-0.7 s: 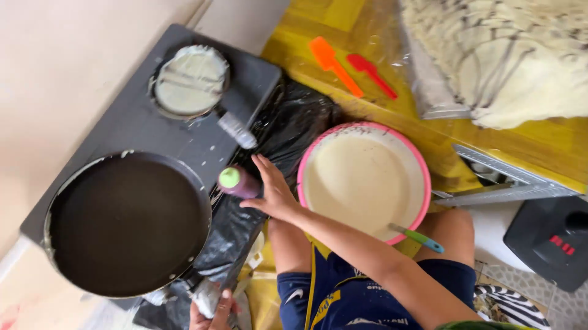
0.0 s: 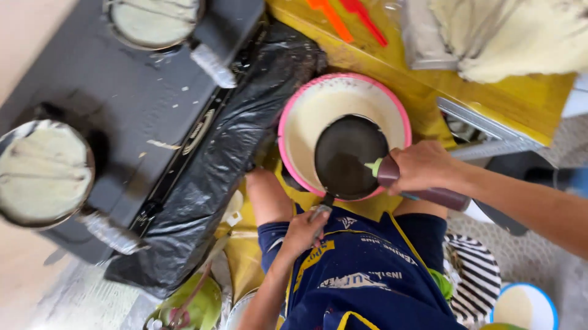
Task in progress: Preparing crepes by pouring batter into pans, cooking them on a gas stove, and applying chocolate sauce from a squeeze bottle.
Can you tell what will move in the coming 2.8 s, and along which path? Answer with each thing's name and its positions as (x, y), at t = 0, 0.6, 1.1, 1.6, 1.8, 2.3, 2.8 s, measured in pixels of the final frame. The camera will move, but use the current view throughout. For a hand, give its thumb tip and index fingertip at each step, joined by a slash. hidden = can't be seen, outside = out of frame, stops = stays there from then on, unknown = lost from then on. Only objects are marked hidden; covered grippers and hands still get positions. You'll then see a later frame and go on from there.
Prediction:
black frying pan: (351, 158) (382, 150) (123, 167) (297, 140) (318, 143) (322, 129) (314, 115)
chocolate squeeze bottle with green cap: (418, 183) (454, 192) (228, 117) (220, 120) stops
ladle with green handle: (400, 180) (400, 180) (400, 180) (380, 181) (392, 164) (422, 151) (387, 123)
left hand: (325, 212)/(324, 222) (352, 203)/(349, 216) (217, 246)/(226, 241) (289, 211)/(287, 226) (302, 200)/(295, 216) (297, 180)/(280, 181) (296, 160)/(295, 178)
right hand: (385, 188)/(396, 156) (419, 187)/(437, 169) (223, 133)/(231, 96) (393, 184)/(396, 182) (407, 170)/(406, 170) (466, 166)/(457, 153) (431, 154)/(424, 138)

